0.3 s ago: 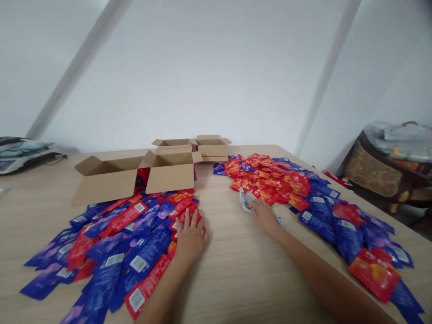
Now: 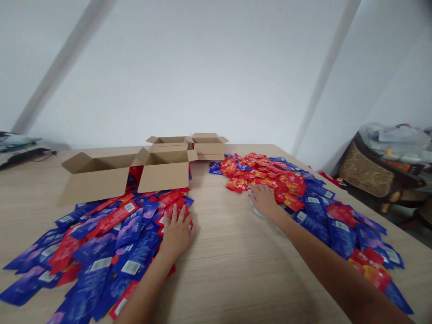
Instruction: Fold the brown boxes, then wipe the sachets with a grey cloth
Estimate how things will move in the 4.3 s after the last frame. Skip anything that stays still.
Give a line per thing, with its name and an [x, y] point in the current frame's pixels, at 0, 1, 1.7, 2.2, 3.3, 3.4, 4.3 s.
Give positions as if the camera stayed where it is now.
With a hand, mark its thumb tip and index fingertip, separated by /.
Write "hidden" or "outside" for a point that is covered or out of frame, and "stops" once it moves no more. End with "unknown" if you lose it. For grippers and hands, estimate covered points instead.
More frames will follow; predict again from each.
grey cloth: [263, 212] [318, 238] [273, 262] [252, 247] [259, 237] [266, 237] [253, 229]
red sachet: [182, 209] [206, 235] stops
bunch of red sachets: [173, 206] [182, 239] stops
red sachet: hidden [231, 230] [233, 253] [240, 259] [234, 258] [220, 241] [186, 226]
red sachet: hidden [244, 234] [252, 232] [248, 207] [248, 207] [248, 207] [242, 206]
left hand: [193, 226]/[192, 214] [233, 264]/[234, 240] [225, 273]/[235, 258] [239, 276]/[242, 264] [223, 252]/[224, 241] [208, 239]/[211, 231] [217, 253]/[224, 236]
right hand: [254, 194]/[254, 189] [280, 244]/[271, 231] [270, 260]/[262, 244] [254, 256]/[242, 237] [263, 248]/[250, 231] [269, 243]/[258, 228] [250, 223]/[241, 206]

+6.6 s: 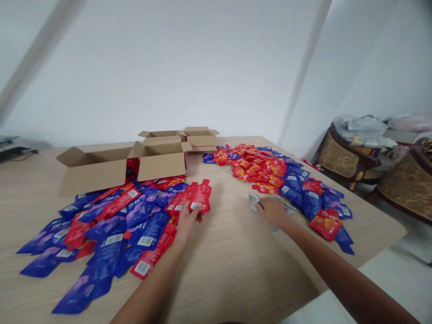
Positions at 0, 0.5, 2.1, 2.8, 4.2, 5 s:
grey cloth: [269, 209] [268, 211] [228, 213] [270, 216] [256, 207] [250, 214]
red sachet: [265, 188] [241, 192] [216, 222] [174, 194] stops
blue sachet: hidden hidden [290, 193] [292, 188] [223, 212] [198, 196]
left hand: [204, 206]/[202, 209] [215, 215]/[214, 212] [221, 222]/[219, 229] [215, 212]/[217, 213] [220, 222]/[219, 213] [195, 202]/[198, 212]
right hand: [256, 202]/[256, 199] [235, 209]/[235, 199] [233, 220]/[225, 207] [290, 192]/[286, 188] [252, 211]/[243, 201] [248, 207]/[243, 200]

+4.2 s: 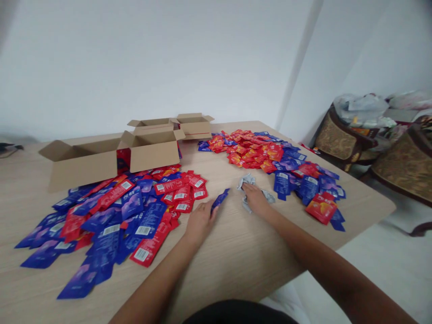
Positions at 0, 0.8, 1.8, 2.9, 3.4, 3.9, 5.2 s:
grey cloth: [253, 193] [247, 200] [232, 217] [227, 195] [225, 203] [230, 197] [228, 201]
blue sachet: [219, 200] [194, 185] [173, 195] stops
blue sachet: [281, 184] [281, 184] [252, 184] [255, 182] [248, 179] [220, 194] hidden
left hand: [216, 209]/[215, 201] [190, 192]/[193, 200] [222, 217]/[226, 209] [199, 208]/[197, 205] [235, 223]/[239, 209] [223, 214]/[220, 201] [223, 214]/[219, 200]
right hand: [249, 197]/[240, 188] [244, 194]/[239, 186] [249, 200]/[246, 194] [262, 178]/[256, 178] [258, 181]/[253, 178] [225, 204]/[225, 188] unknown

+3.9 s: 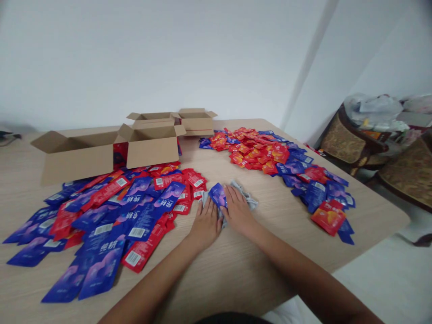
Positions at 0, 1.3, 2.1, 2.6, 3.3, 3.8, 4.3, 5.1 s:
blue sachet: [219, 196] hidden [255, 204] [218, 201] [242, 213] [226, 202] [224, 184] [168, 225]
left hand: [221, 219]/[219, 203] [222, 218]/[218, 203] [222, 221]/[224, 205] [220, 222]/[221, 205] [222, 220]/[219, 206] [224, 223]/[223, 207] [223, 226]/[225, 209] [221, 227]/[226, 210]

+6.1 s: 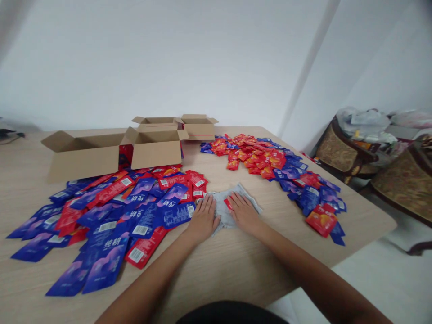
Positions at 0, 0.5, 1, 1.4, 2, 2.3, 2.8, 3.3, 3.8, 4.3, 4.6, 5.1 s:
grey cloth: [231, 204] [235, 209] [237, 205] [228, 209] [229, 209] [226, 209] [225, 211] [222, 205] [224, 208] [229, 206] [229, 204] [224, 210]
red sachet: [229, 203] [225, 204] [222, 204] [246, 209] [231, 210] [232, 209] [224, 184] [223, 205] [222, 188] [191, 198] [170, 205] [170, 205]
red sachet: [233, 164] [233, 164] [233, 164] [233, 164] [233, 164] [233, 164] [233, 164] [233, 164] [233, 164] [233, 164] [232, 163] [226, 201]
left hand: [219, 217]/[217, 202] [220, 219]/[220, 204] [219, 219]/[220, 203] [219, 219]/[219, 204] [223, 224]/[226, 208] [224, 225]/[222, 206] [223, 226]/[224, 207] [223, 226]/[221, 206] [222, 227]/[222, 207] [223, 226]/[222, 206] [224, 225]/[223, 206] [223, 222]/[219, 202]
right hand: [230, 210]/[228, 198] [263, 201]/[256, 187] [222, 212]/[220, 199] [249, 203]/[240, 199] [243, 207]/[237, 206] [239, 206]/[237, 197] [227, 189]/[224, 179] [223, 206]/[219, 196] [221, 185]/[218, 175] [212, 161]/[214, 157] [231, 167]/[232, 162] [228, 201]/[227, 190]

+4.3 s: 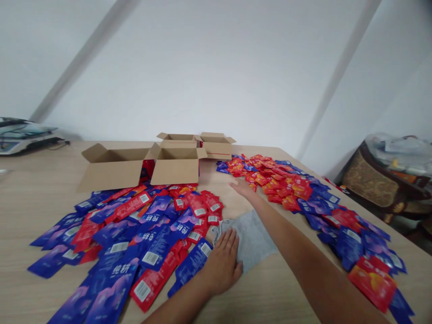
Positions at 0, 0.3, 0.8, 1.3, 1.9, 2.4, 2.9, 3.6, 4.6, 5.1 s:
red sachet: [206, 225] [184, 230] stops
red sachet: [250, 186] [251, 186] [245, 232] [263, 227] [242, 238] [264, 227] [268, 227] [237, 246] [229, 222] [231, 208]
right hand: [231, 183]/[232, 178] [249, 191]/[251, 185] [247, 232]/[245, 219] [266, 239]/[262, 225] [243, 237]/[239, 224] [266, 240]/[266, 223] [276, 224]/[269, 228] [239, 249]/[235, 231] [238, 232]/[232, 219] unknown

